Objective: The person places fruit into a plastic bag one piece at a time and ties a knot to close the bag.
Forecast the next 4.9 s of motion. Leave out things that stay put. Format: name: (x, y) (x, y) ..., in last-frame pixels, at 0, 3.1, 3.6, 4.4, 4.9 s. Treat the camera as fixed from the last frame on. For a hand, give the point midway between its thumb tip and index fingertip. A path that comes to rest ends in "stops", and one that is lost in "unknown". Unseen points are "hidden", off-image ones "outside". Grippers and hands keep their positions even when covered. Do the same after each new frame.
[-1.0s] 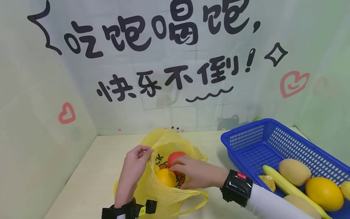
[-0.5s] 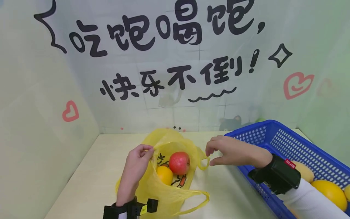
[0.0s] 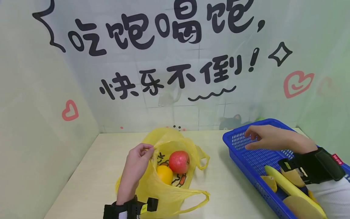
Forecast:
pink and yellow peach: (294, 176) hidden (277, 145) (225, 147) (207, 154)

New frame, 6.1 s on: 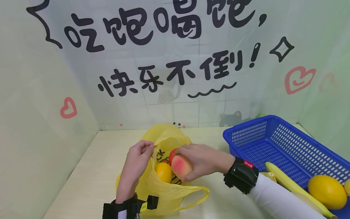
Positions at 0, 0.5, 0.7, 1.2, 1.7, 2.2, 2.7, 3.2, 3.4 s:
pink and yellow peach: (182, 166) (177, 171) (175, 171) (172, 173) (170, 175) (169, 176) (171, 174) (175, 175) (175, 175)
right hand: (175, 166) (170, 168) (168, 169) (164, 171) (162, 173) (163, 173) (165, 171) (190, 152) (203, 145)

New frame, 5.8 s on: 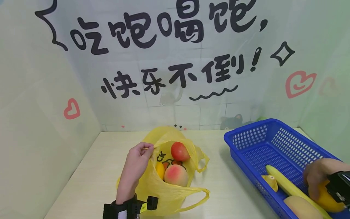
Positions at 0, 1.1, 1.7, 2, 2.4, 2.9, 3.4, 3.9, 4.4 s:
large orange: (328, 196) (311, 180) (300, 163) (285, 155) (257, 148) (227, 147) (202, 154) (182, 162) (181, 161)
right hand: (304, 190) (289, 175) (279, 158) (266, 151) (243, 145) (216, 142) (193, 150) (174, 158) (174, 158)

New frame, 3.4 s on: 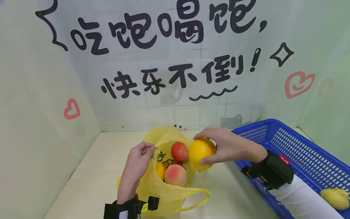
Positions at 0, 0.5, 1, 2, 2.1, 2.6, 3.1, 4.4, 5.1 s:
large orange: (202, 153) (183, 161) (182, 161) (179, 157) (178, 157) (171, 163) (167, 164) stops
right hand: (194, 149) (174, 158) (174, 158) (172, 153) (172, 153) (166, 158) (162, 160) (161, 165) (163, 170)

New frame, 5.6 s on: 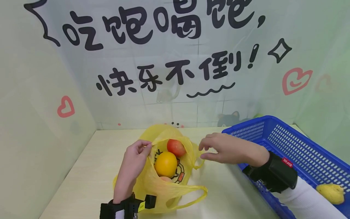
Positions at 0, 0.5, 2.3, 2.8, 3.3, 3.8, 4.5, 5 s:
small yellow pear: (266, 179) (266, 179) (263, 175) (263, 175) (261, 170) (259, 159) (231, 148) (202, 161)
right hand: (197, 154) (240, 144) (255, 177) (255, 177) (252, 171) (247, 160) (217, 149) (191, 162)

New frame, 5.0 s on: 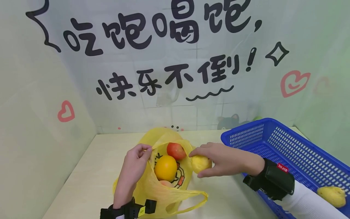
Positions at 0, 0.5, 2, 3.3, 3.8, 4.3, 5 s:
small yellow pear: (201, 164) (178, 168) (157, 174) stops
right hand: (190, 165) (169, 167) (152, 170) (156, 167) (186, 151) (233, 145) (264, 177)

